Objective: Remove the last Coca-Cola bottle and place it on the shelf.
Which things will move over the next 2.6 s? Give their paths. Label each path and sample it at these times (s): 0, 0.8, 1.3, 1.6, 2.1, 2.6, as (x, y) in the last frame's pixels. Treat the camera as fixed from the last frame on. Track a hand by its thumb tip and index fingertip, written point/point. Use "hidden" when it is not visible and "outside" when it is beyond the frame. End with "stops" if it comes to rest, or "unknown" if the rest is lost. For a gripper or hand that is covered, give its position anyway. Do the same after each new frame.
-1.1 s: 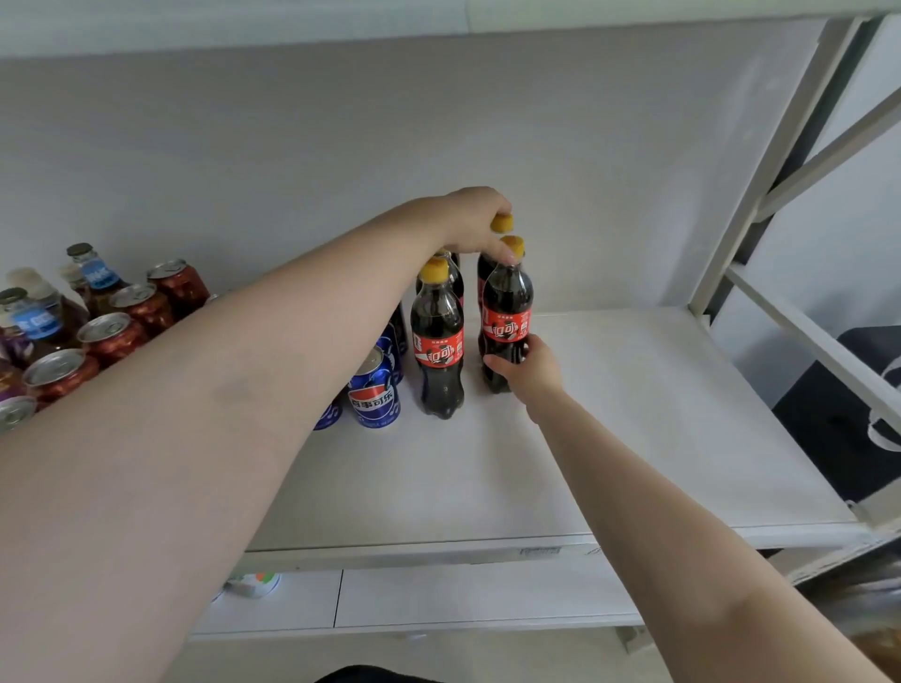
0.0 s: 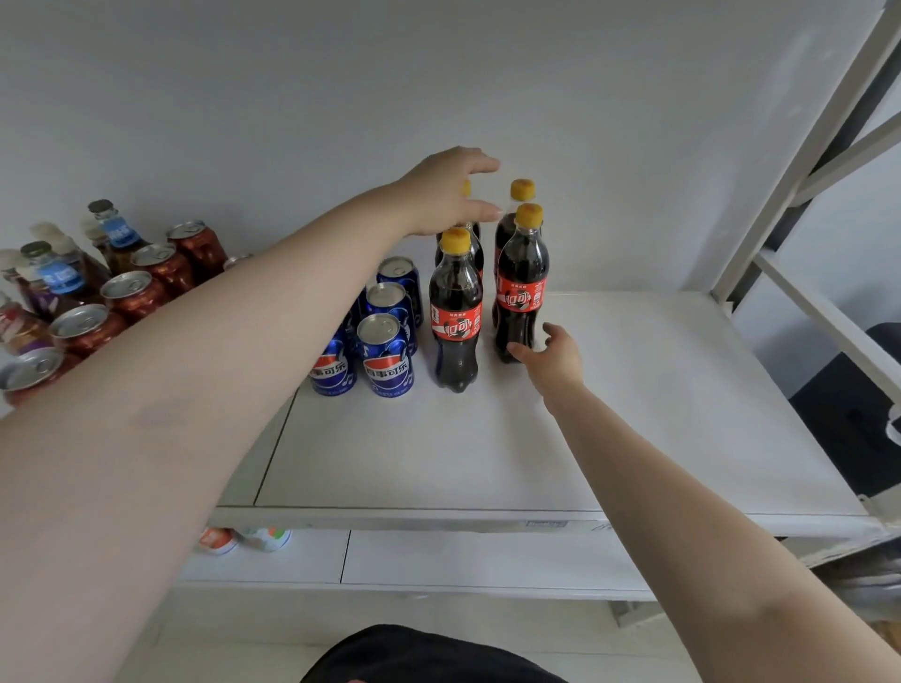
left hand: (499, 209)/(493, 156) (328, 320)/(301, 315) (325, 328)/(321, 335) (324, 329)/(322, 334) (313, 297)/(312, 302) (329, 293)/(325, 296)
right hand: (512, 342)/(549, 322) (367, 354)/(411, 374) (346, 328)/(397, 349) (345, 323)/(395, 344) (321, 361)/(354, 386) (297, 335)/(333, 364)

